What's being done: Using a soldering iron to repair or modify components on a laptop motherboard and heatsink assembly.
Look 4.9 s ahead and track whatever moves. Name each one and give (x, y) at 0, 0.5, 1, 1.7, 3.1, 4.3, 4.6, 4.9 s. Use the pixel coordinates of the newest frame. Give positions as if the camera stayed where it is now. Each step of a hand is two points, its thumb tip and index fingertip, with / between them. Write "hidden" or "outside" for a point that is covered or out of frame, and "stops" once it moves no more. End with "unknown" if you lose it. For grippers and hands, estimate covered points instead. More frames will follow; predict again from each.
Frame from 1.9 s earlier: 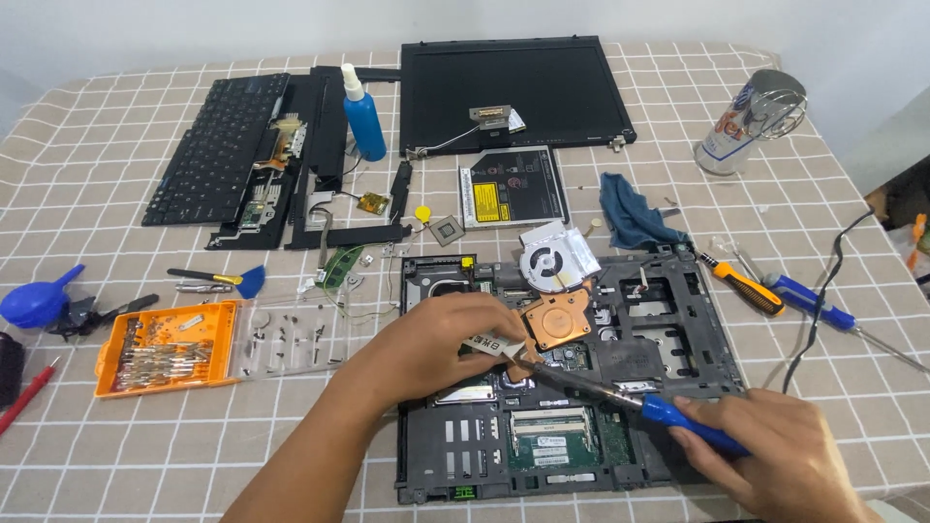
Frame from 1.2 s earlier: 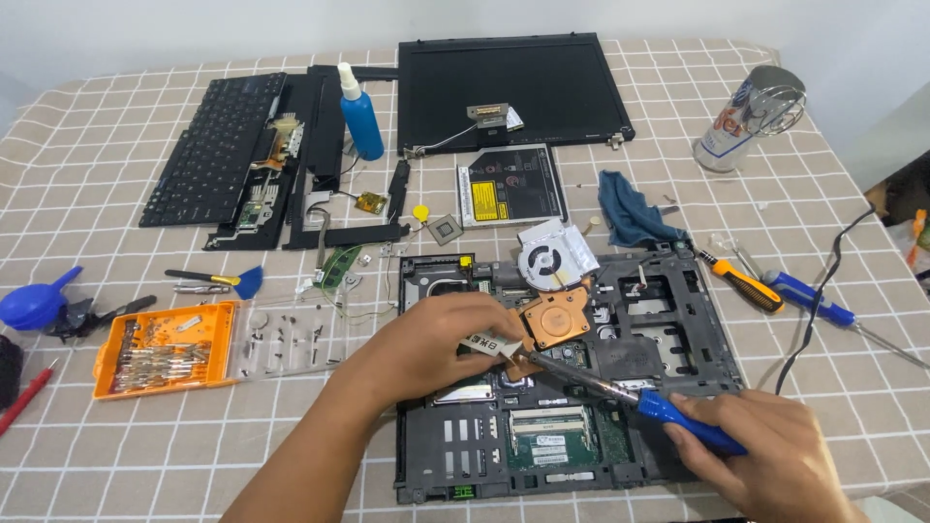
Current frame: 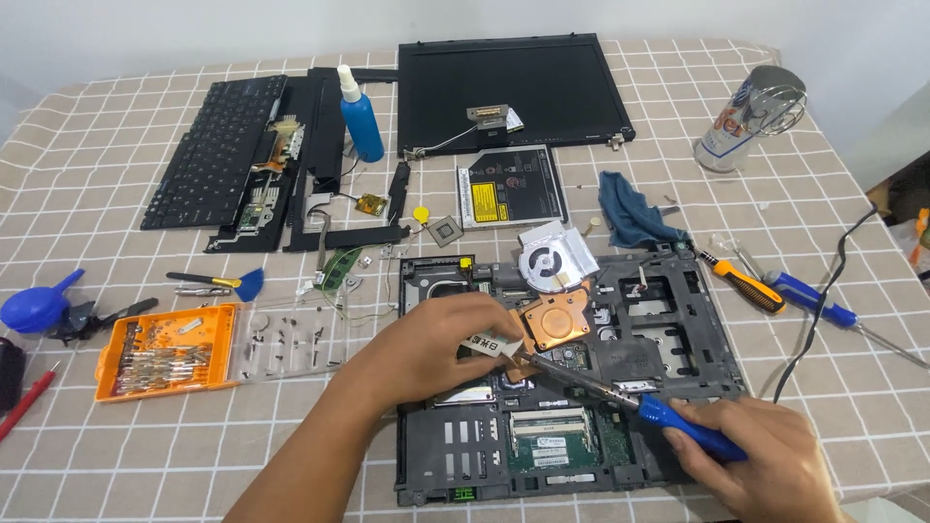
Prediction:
right hand: (669, 440)/(678, 410) (665, 439)/(673, 409) (663, 437)/(672, 418) (669, 442)/(679, 419) (678, 445)/(681, 418) (688, 448)/(693, 421) stops

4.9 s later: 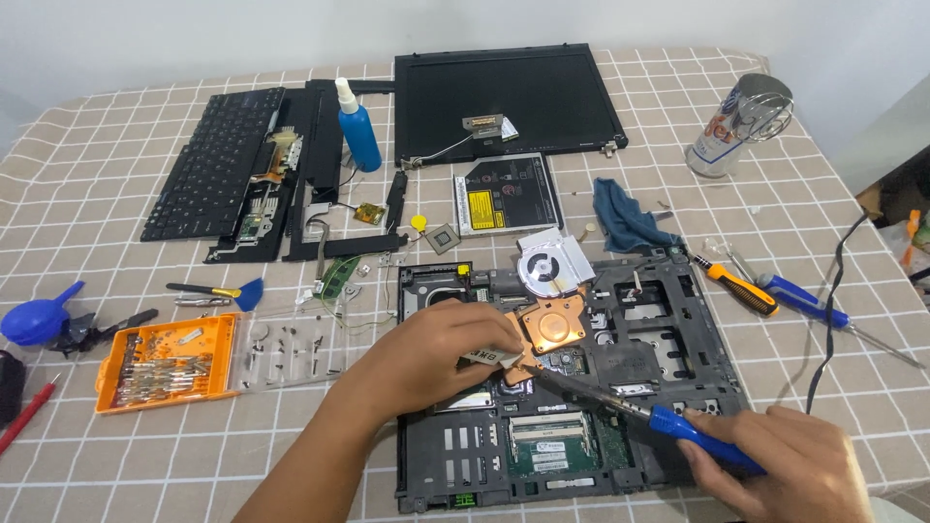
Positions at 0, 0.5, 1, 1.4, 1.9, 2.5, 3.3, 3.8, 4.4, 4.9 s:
blue-handled soldering iron: (647, 415) (644, 415) (643, 412) (643, 417) (645, 416) (654, 413) (921, 214) (914, 137) (910, 137) (888, 137)
white and teal rosin box sleeve: (485, 356) (482, 353) (481, 341) (468, 330) (436, 288) (421, 277) (495, 277) (641, 206) (668, 181) (637, 180)
small white tray of amber rosin: (514, 360) (513, 357) (517, 349) (517, 337) (488, 284) (472, 267) (558, 283) (696, 218) (702, 199) (697, 203)
left hand: (494, 373)/(519, 354) (493, 372)/(516, 349) (497, 362)/(516, 328) (503, 352)/(507, 318) (475, 303)/(462, 274) (461, 287)/(444, 259) (558, 303)/(553, 273) (699, 237)/(701, 202) (705, 206)/(700, 185) (663, 222)/(640, 188)
right hand: (683, 452)/(689, 421) (682, 451)/(688, 420) (682, 446)/(688, 418) (682, 451)/(689, 427) (683, 454)/(690, 424) (694, 451)/(702, 416) outside (903, 165)/(908, 174) (903, 165)/(901, 173) (881, 178)/(897, 174)

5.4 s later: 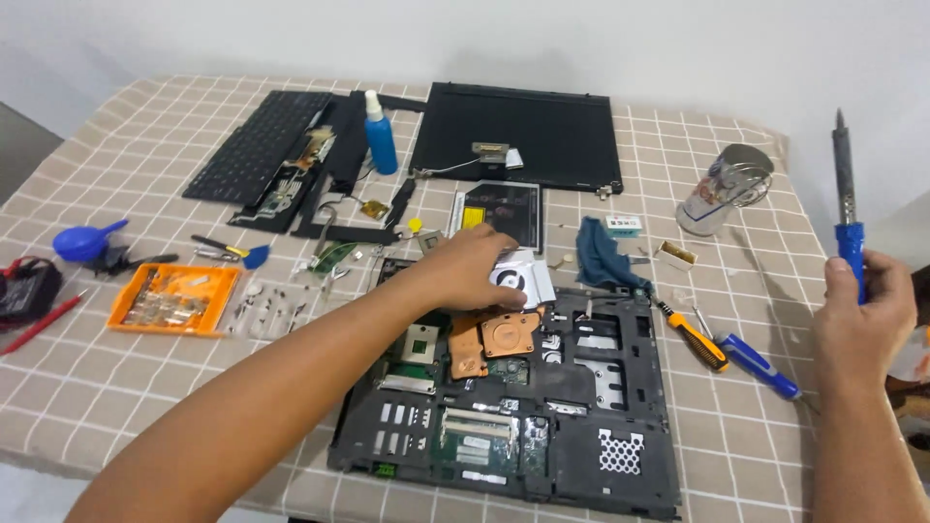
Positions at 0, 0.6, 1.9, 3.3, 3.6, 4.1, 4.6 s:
blue-handled soldering iron: (849, 224) (849, 226) (626, 274) (619, 307) (620, 311) (621, 311) (624, 318)
copper heatsink with silver fan: (504, 321) (507, 310) (432, 266) (431, 275) stops
left hand: (525, 303)/(516, 243) (520, 243)/(509, 276) (367, 231)/(367, 212) stops
right hand: (841, 264)/(854, 257) (852, 266)/(860, 253) (661, 271)/(662, 260) (657, 303)/(656, 278) (661, 307)/(657, 280) (663, 310)/(660, 281) (665, 316)/(661, 285)

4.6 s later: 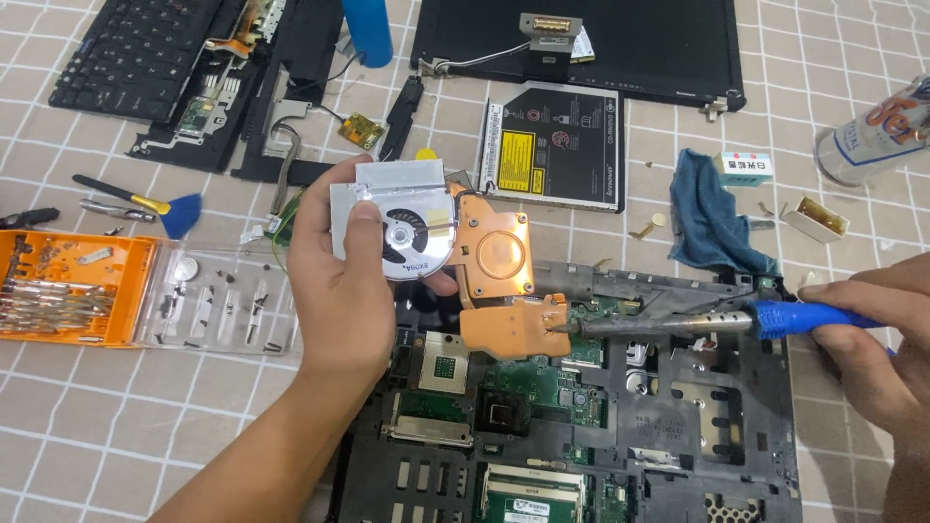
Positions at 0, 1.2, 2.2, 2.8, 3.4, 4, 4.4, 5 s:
blue-handled soldering iron: (747, 321) (734, 320) (735, 329) (743, 329) (748, 325) (806, 280) (800, 293) (792, 303)
copper heatsink with silver fan: (465, 261) (464, 264) (464, 264) (464, 263) (465, 262) (451, 215) (452, 221) (449, 227)
left hand: (363, 203)/(371, 165) (366, 201)/(372, 168) (365, 203)/(372, 168) (365, 205)/(371, 170) (364, 203)/(371, 168) (338, 228)/(296, 173) (342, 242)/(271, 191) (343, 243)/(267, 190)
right hand: (828, 335)/(819, 280) (810, 338)/(805, 281) (813, 343)/(809, 285) (828, 341)/(821, 286) (830, 338)/(823, 286) (897, 301)/(903, 258) (900, 318)/(898, 274) (891, 317)/(881, 276)

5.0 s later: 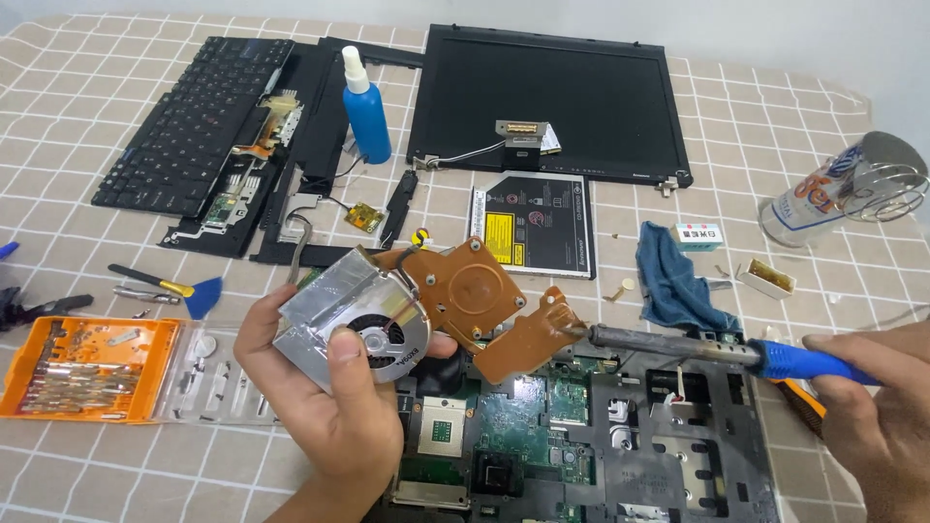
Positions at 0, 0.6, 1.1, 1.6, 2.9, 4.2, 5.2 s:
blue-handled soldering iron: (750, 357) (750, 361) (786, 336) (736, 338) (735, 364) (743, 370) (735, 380)
copper heatsink with silver fan: (440, 311) (439, 308) (443, 301) (457, 318) stops
left hand: (356, 330)/(295, 289) (353, 327)/(293, 288) (358, 310)/(318, 266) (382, 305)/(354, 260) (377, 306)/(351, 258) (368, 302)/(339, 257) (373, 301)/(346, 257)
right hand: (831, 368)/(820, 331) (828, 374)/(824, 341) (875, 358)/(851, 328) (802, 346)/(793, 321) (799, 376)/(796, 342) (804, 381)/(805, 344) (798, 388)/(796, 350)

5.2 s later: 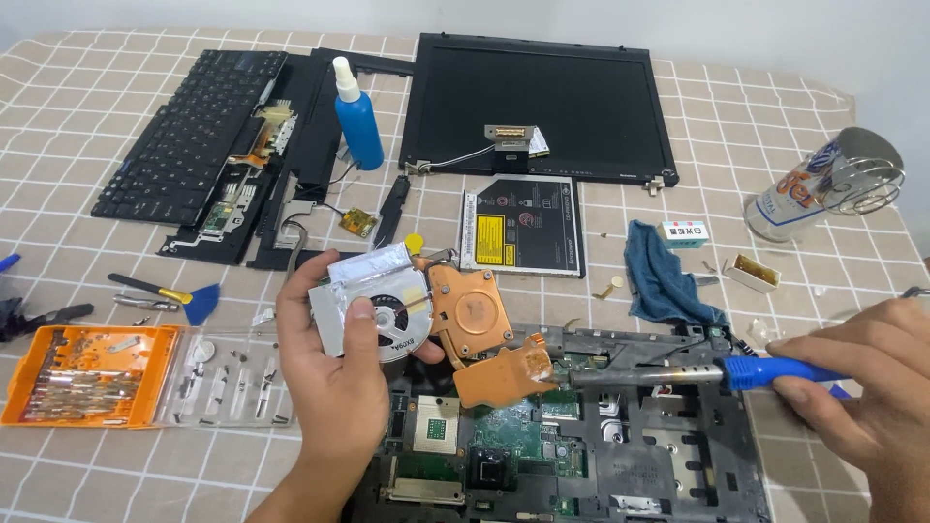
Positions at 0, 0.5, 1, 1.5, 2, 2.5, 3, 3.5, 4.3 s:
blue-handled soldering iron: (721, 373) (721, 368) (723, 364) (761, 313) (744, 306) (737, 292) stops
copper heatsink with silver fan: (442, 318) (440, 317) (439, 316) (471, 370) (466, 377) (479, 408) (478, 405) stops
left hand: (365, 302)/(338, 261) (360, 302)/(331, 260) (359, 300)/(331, 261) (408, 312)/(410, 271) (416, 324)/(415, 295) (485, 399)/(485, 363) outside/(528, 458) (506, 517)/(526, 472) (505, 513)/(522, 471)
right hand: (780, 379)/(778, 342) (778, 374)/(781, 337) (782, 371)/(783, 336) (832, 322)/(824, 306) (812, 313)/(802, 307) (808, 301)/(798, 306) stops

